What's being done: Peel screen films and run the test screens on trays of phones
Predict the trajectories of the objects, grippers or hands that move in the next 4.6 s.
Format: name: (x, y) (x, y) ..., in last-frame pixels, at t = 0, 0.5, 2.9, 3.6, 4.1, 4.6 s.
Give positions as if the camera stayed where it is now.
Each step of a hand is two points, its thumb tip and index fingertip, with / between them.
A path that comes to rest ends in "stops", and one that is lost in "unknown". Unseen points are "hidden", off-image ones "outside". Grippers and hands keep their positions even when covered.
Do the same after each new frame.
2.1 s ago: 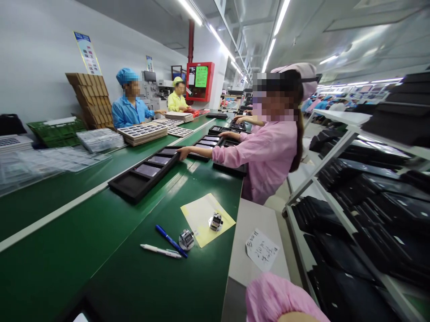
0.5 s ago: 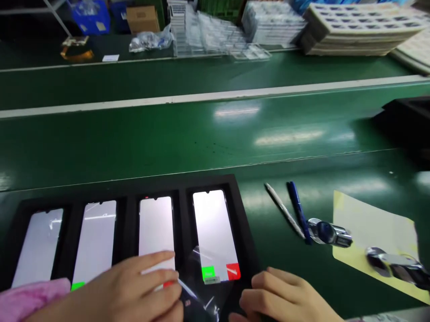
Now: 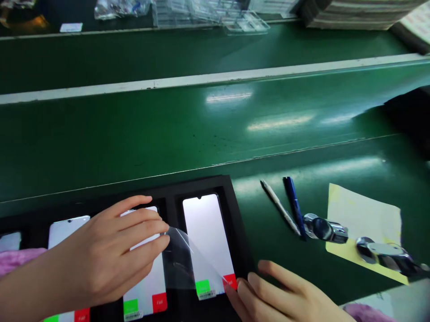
clear screen film with label: (191, 261) (199, 194) (226, 241) stops
clear screen film with label: (146, 282) (146, 282) hidden (137, 246) (170, 190) (167, 190)
left hand: (151, 241)/(171, 241) (100, 228)/(113, 211) outside unknown
right hand: (253, 304)/(228, 295) (218, 187)/(215, 190) unknown

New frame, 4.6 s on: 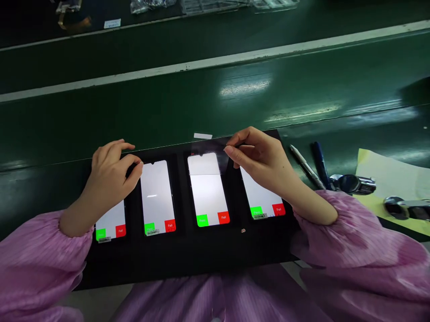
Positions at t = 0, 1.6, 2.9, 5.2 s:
clear screen film with label: (206, 154) (202, 192) stops
clear screen film with label: (158, 198) (148, 214) (156, 165) (161, 197)
left hand: (141, 164)/(139, 167) (92, 195)/(102, 193) (71, 225)/(73, 226) (63, 187)/(68, 175)
right hand: (225, 149)/(231, 149) (161, 235)/(165, 238) (147, 164)/(156, 164) (104, 199)/(105, 208)

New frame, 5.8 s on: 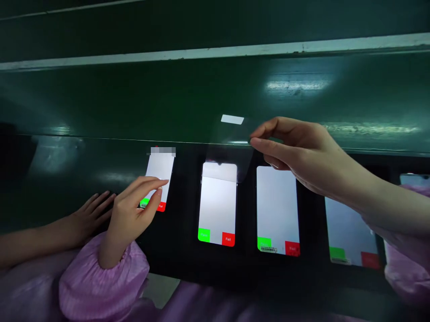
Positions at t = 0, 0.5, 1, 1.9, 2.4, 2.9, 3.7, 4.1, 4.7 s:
clear screen film with label: (230, 148) (236, 137) (234, 141) (239, 206) stops
right hand: (248, 142)/(251, 143) (257, 134)/(260, 136) (254, 139)/(256, 140) (305, 268)/(269, 248) outside/(396, 284) outside outside outside/(401, 195) outside

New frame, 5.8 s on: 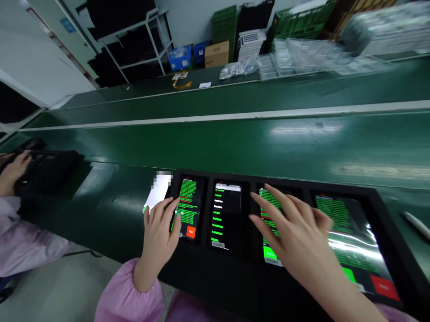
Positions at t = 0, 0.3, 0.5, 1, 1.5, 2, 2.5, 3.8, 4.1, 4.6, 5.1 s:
left hand: (176, 217)/(180, 202) (197, 252)/(201, 226) (208, 249)/(212, 225) (199, 215)/(193, 197) (229, 220)/(232, 212) (267, 226)/(256, 208) (276, 213)/(285, 204) (203, 175)/(203, 178) (186, 180)/(188, 176) (187, 179)/(187, 180) (170, 190)/(177, 188)

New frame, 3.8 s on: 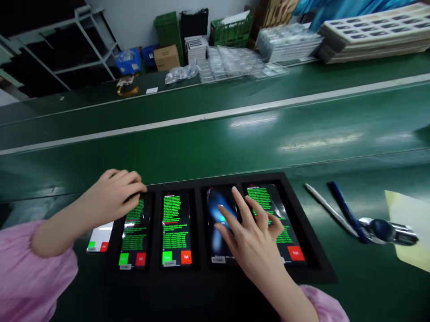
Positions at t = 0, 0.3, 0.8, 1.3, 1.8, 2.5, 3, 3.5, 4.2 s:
clear screen film with label: (136, 233) (136, 233) (136, 233) (127, 236) (126, 255) (132, 233) stops
black smartphone: (136, 233) (136, 233) (136, 233) (128, 235) (128, 247) (128, 240) (132, 230) stops
left hand: (142, 193)/(147, 194) (129, 200)/(136, 194) (130, 199)/(134, 198) (102, 221)/(119, 212) (133, 221)/(129, 211) (130, 213)/(128, 209) (112, 200)/(123, 211) (115, 200)/(122, 212) unknown
right hand: (222, 221)/(221, 210) (242, 235)/(237, 227) (241, 243)/(235, 231) (136, 255)/(132, 225) (134, 264)/(125, 237) (138, 256)/(127, 241) (126, 262)/(116, 251) (138, 262)/(130, 252) outside

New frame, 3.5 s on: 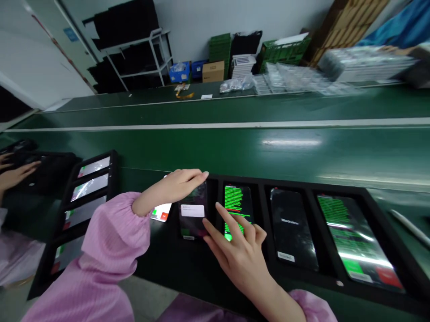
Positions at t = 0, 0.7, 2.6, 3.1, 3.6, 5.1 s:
small white sticker: hidden hidden hidden outside outside (273, 258)
right hand: (214, 232)/(207, 221) outside outside outside outside (283, 255)/(283, 259)

